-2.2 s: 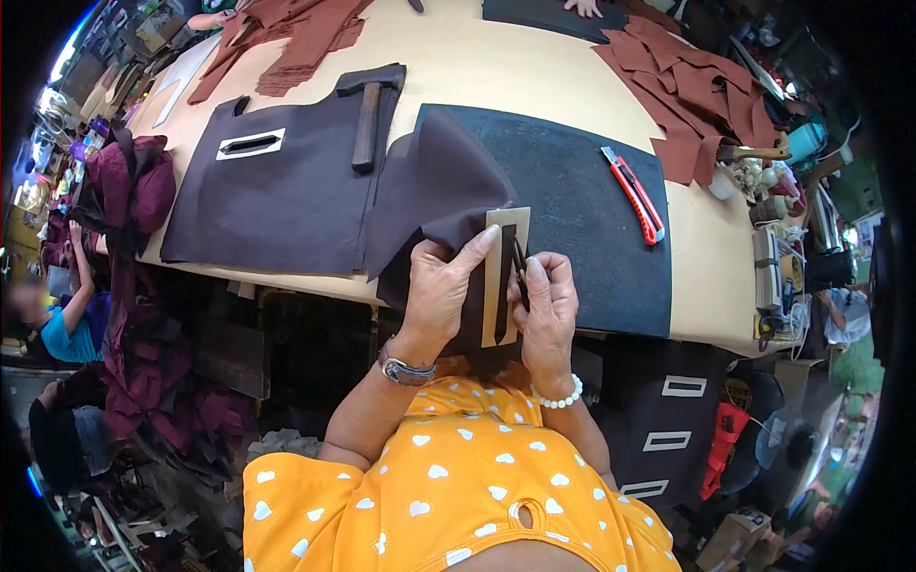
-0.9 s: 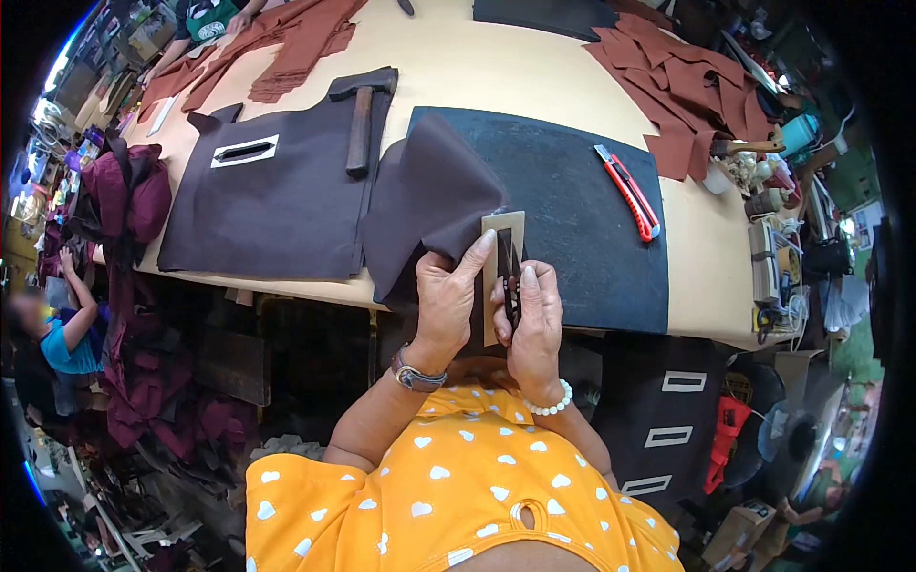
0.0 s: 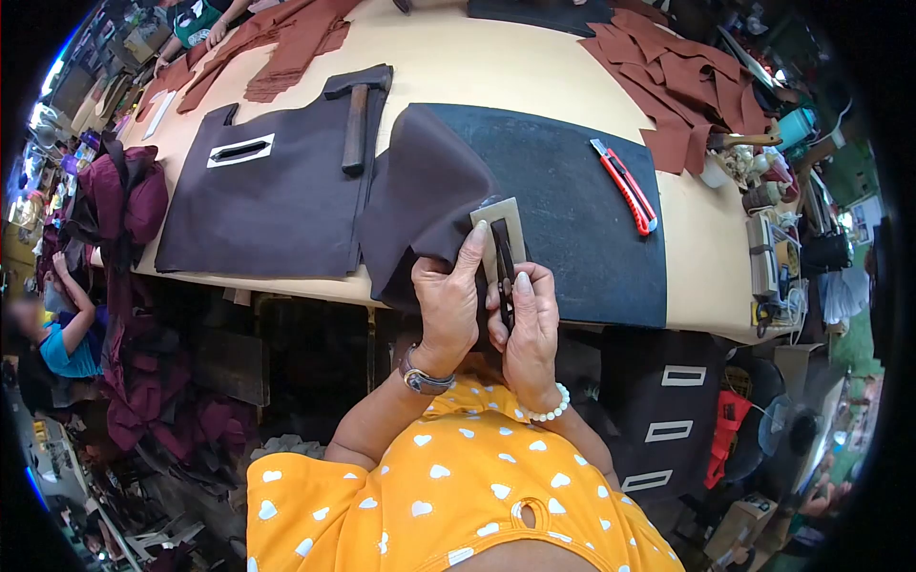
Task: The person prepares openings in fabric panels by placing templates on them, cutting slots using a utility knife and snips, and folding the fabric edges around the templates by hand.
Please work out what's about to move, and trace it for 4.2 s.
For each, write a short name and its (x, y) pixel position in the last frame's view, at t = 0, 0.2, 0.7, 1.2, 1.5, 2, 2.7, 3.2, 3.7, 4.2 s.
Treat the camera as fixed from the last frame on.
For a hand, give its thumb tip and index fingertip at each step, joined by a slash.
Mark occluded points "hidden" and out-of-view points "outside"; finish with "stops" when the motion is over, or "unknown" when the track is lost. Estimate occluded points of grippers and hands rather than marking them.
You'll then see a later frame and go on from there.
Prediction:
dark brown fabric panel with slot template: (429, 193) (428, 196) (431, 198) (435, 199) (435, 196) (431, 195) (444, 204) (450, 220) (441, 225) (439, 222)
black thread snips: (505, 280) (504, 280) (509, 278) (513, 268) (514, 266) (510, 260) (622, 249) (631, 259) stops
left hand: (480, 231)/(480, 225) (482, 236)/(482, 230) (486, 239)/(486, 233) (486, 237)/(483, 221) (485, 231)/(484, 218) (481, 229)/(481, 216) (481, 233)/(478, 215) (489, 255)/(494, 238) (458, 238)/(463, 222) (475, 279)/(480, 264)
right hand: (525, 278)/(511, 272) (524, 276)/(510, 272) (531, 264)/(516, 260) (524, 262)/(528, 256) (522, 258)/(528, 254) (519, 255)/(523, 250) (608, 244)/(621, 225) (510, 256)/(518, 245) (512, 244)/(514, 229) (560, 270)/(552, 240)

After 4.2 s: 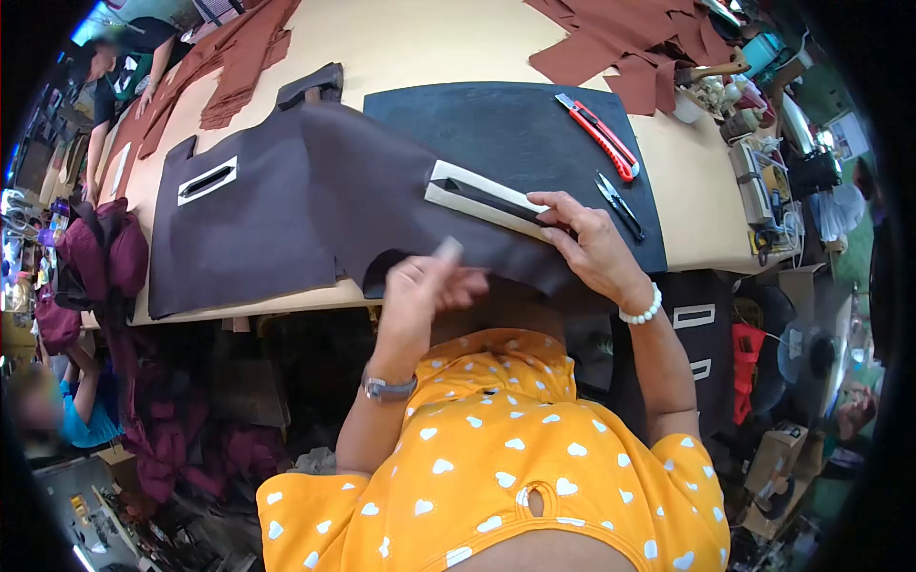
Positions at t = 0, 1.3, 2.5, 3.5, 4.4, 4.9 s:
dark brown fabric panel with slot template: (415, 207) (378, 202) (343, 197) (462, 171) (455, 176) (446, 185)
left hand: (463, 257)/(466, 242) (464, 233)/(460, 222) (404, 232)/(390, 218) (483, 236)/(481, 199) (475, 239)/(476, 226) (410, 260)/(406, 251)
right hand: (548, 231)/(535, 203) (485, 224)/(495, 180) (387, 187)/(387, 155) (650, 184)/(666, 162) (524, 230)/(524, 213) (499, 220)/(505, 178)

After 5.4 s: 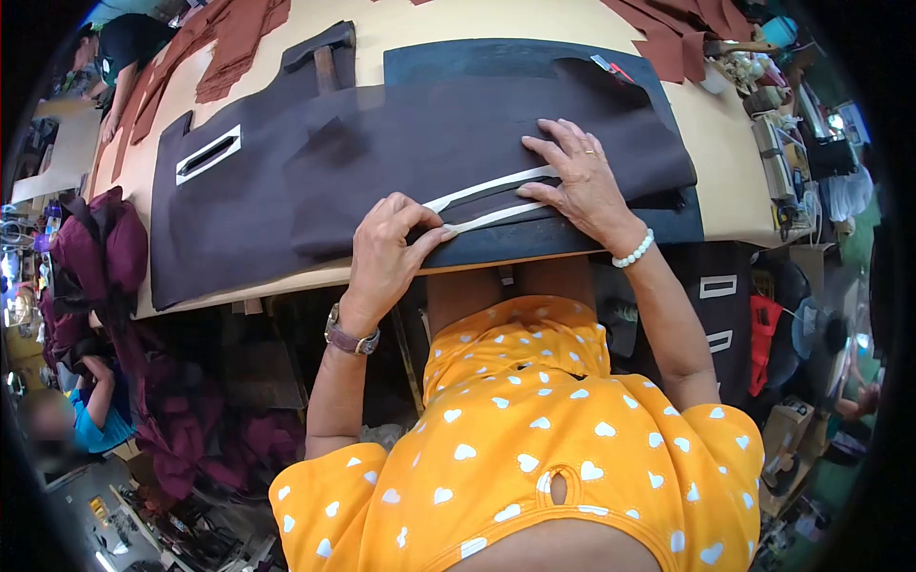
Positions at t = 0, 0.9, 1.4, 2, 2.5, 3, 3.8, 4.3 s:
dark brown fabric panel with slot template: (465, 154) (447, 142) (302, 145) (195, 56) (142, 65) (242, 187) (224, 184) (232, 206)
left hand: (444, 231)/(430, 224) (373, 94)/(360, 71) (203, 137)/(203, 132) (93, 50)/(91, 57) (54, 171)/(55, 159) (158, 270)/(145, 268) (170, 273)/(157, 274) (164, 277)/(153, 276)
right hand: (518, 189)/(525, 143) (438, 84)/(437, 71) (428, 66)/(432, 57) outside outside (340, 206)/(322, 183) (305, 99)/(288, 58) (315, 156)/(314, 104)

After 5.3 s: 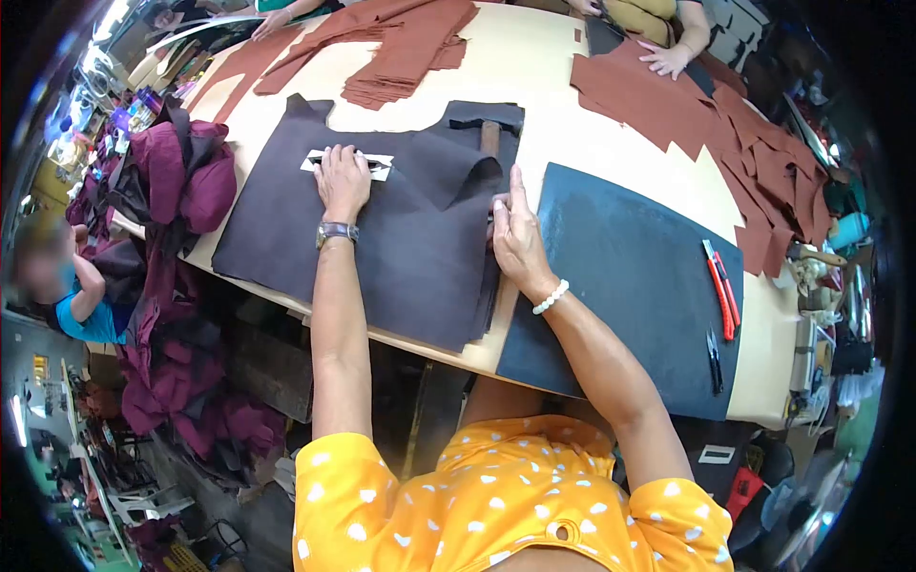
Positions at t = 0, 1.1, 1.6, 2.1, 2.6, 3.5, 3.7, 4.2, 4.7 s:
dark brown fabric panel with slot template: (384, 229) (351, 219) stops
dark brown fabric panel with slot template: hidden hidden hidden hidden hidden (678, 553) (678, 553) (663, 554) (726, 518)
hammer with wooden handle: (490, 140) (490, 140) (485, 137) (494, 143) (490, 183) (501, 167) stops
left hand: (359, 155)/(350, 148) (408, 149)/(397, 136) (420, 154)/(430, 145) (471, 172)/(460, 143) (467, 166)/(451, 141) (564, 255)/(563, 221) (643, 344)/(643, 305) (646, 361)/(649, 322) (652, 372)/(657, 331)
right hand: (491, 210)/(514, 171) (487, 175)/(504, 146) (476, 168)/(498, 136) (487, 165)/(497, 120) (478, 185)/(485, 157) (681, 458)/(684, 452) (685, 488)/(686, 483) (661, 530)/(675, 517) (742, 503)/(744, 495)

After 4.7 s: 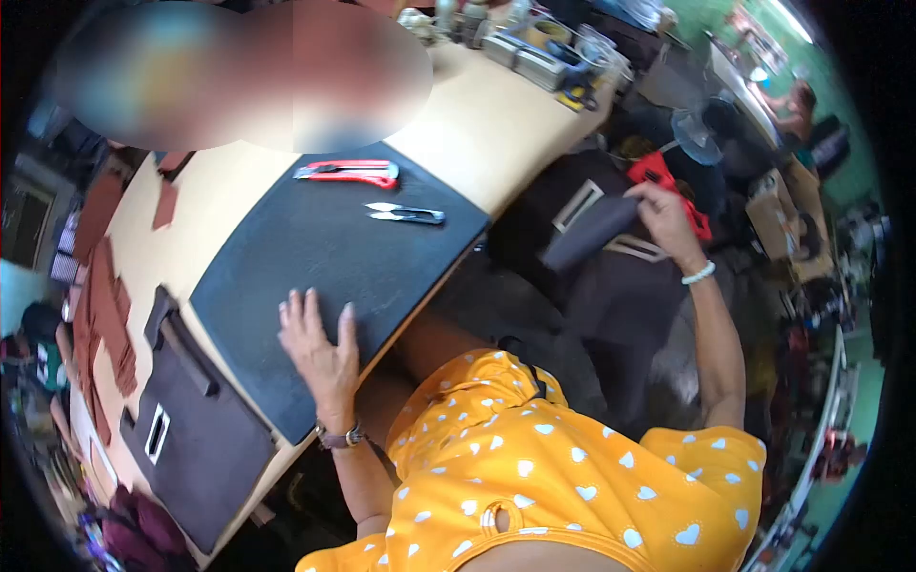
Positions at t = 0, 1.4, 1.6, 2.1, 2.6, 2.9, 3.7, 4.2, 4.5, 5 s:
dark brown fabric panel with slot template: (615, 265) (216, 477) (239, 433) (206, 384) (242, 381) (246, 382) (279, 353) (228, 381) (273, 374) (268, 368)
black thread snips: (406, 214) (406, 214) (406, 214) (406, 214) (398, 217) (392, 219) (366, 262) (368, 231) (360, 252) (360, 252)
red utility knife: (349, 173) (349, 173) (349, 173) (349, 173) (349, 173) (349, 173) (349, 173) (349, 173) (339, 174) (273, 297)
left hand: (349, 314)/(312, 292) (164, 420)/(169, 416) (143, 317)/(145, 318) (355, 302)/(280, 268) (398, 307)/(350, 265) (391, 298)/(349, 265) (446, 273)/(414, 241) (320, 314)/(283, 297) (280, 316)/(234, 312) (228, 296)/(198, 274)
right hand: (630, 216)/(621, 209) (352, 406)/(362, 379) (356, 333)/(362, 310) (342, 277)/(338, 251) (371, 200)/(361, 169) (415, 227)/(410, 199) (408, 243)/(394, 228) (394, 193)/(393, 183) (338, 178)/(349, 161) (286, 302)/(262, 285)

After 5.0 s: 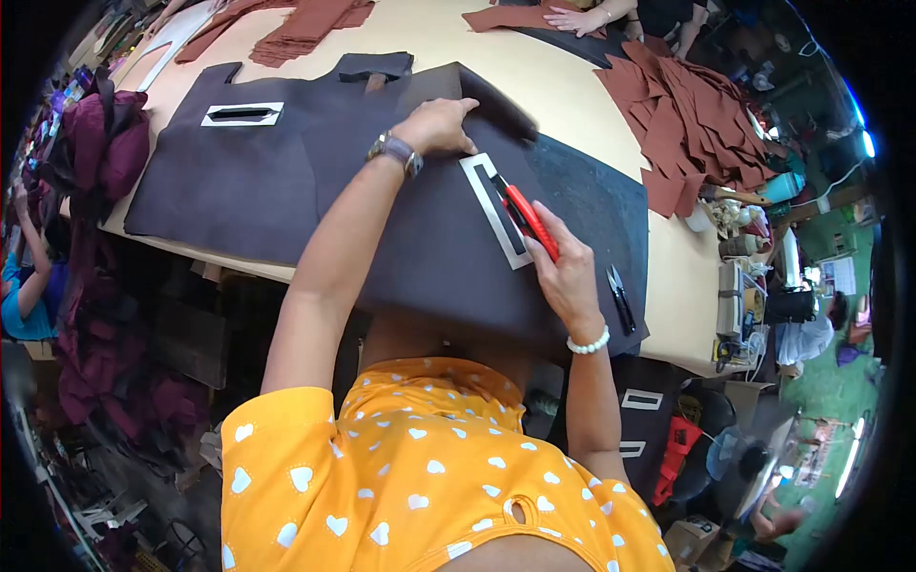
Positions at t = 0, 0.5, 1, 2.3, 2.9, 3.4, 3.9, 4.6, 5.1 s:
dark brown fabric panel with slot template: (444, 236) (441, 238) (440, 239) (460, 249) (469, 232) (478, 234) (468, 247) (464, 247) (469, 255)
black thread snips: (621, 300) (621, 300) (621, 300) (621, 300) (621, 300) (623, 282) (584, 251) (502, 257) (506, 258)
red utility knife: (527, 217) (511, 204) (508, 203) (526, 231) (595, 248) (607, 210) stops
left hand: (472, 151)/(470, 105) (473, 162)/(474, 111) (471, 163)/(473, 111) (468, 165)/(472, 109) (411, 148)/(383, 102) (370, 136)/(366, 133) (411, 200)/(409, 204) (462, 195)/(455, 191) (476, 208)/(474, 199)
right hand: (535, 236)/(539, 204) (519, 221)/(514, 189) (517, 220)/(512, 189) (552, 258)/(532, 223) (601, 253)/(601, 240) (633, 255)/(645, 251) (585, 255)/(579, 246) (508, 242)/(497, 243) (512, 242)/(508, 246)

